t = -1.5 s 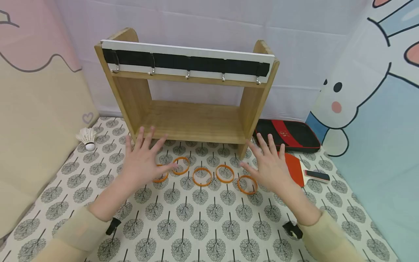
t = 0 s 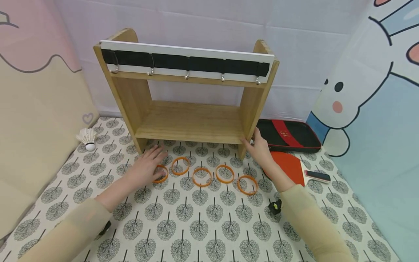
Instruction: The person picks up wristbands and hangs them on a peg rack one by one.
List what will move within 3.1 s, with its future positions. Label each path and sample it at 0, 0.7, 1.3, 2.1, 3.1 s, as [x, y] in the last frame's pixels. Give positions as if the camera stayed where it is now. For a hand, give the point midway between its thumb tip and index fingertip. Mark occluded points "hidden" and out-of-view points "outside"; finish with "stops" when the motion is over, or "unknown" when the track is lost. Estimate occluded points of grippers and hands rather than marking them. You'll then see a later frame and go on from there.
orange silicone wristband: [159, 174] [158, 177] [159, 170] [141, 124] [120, 84]
left hand: [166, 163] [161, 170] [158, 161] [131, 115] [105, 79]

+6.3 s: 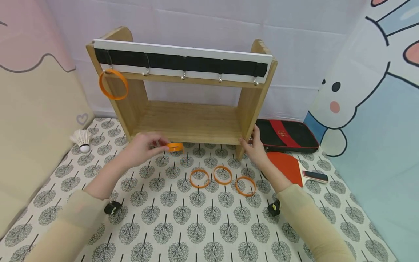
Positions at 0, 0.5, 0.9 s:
orange silicone wristband: [174, 147] [166, 127] [153, 93]
left hand: [168, 148] [156, 126] [141, 88]

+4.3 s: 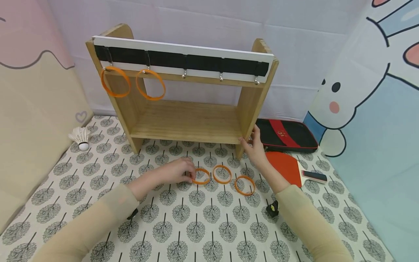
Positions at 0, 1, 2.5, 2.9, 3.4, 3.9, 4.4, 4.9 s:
orange silicone wristband: [200, 176] [201, 153] [180, 87] [187, 88] stops
left hand: [192, 183] [195, 152] [167, 93] [169, 102] [206, 140] [221, 175] [216, 183] [214, 182]

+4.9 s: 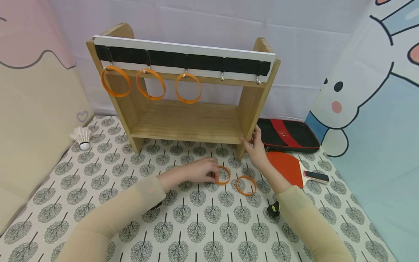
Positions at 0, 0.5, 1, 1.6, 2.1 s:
orange silicone wristband: [221, 175] [222, 173] [215, 169] [213, 142] [215, 96]
left hand: [215, 182] [216, 178] [218, 168] [216, 133] [215, 84]

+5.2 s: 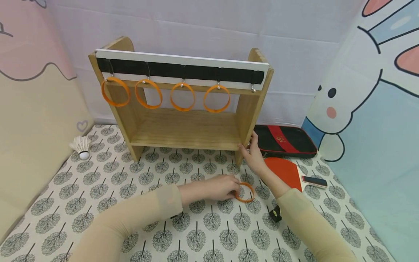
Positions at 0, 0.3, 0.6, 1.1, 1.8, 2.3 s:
orange silicone wristband: [244, 193] [243, 193] [240, 191] [229, 188] [230, 160] [240, 133]
left hand: [234, 199] [234, 200] [233, 195] [226, 190] [232, 155] [240, 121]

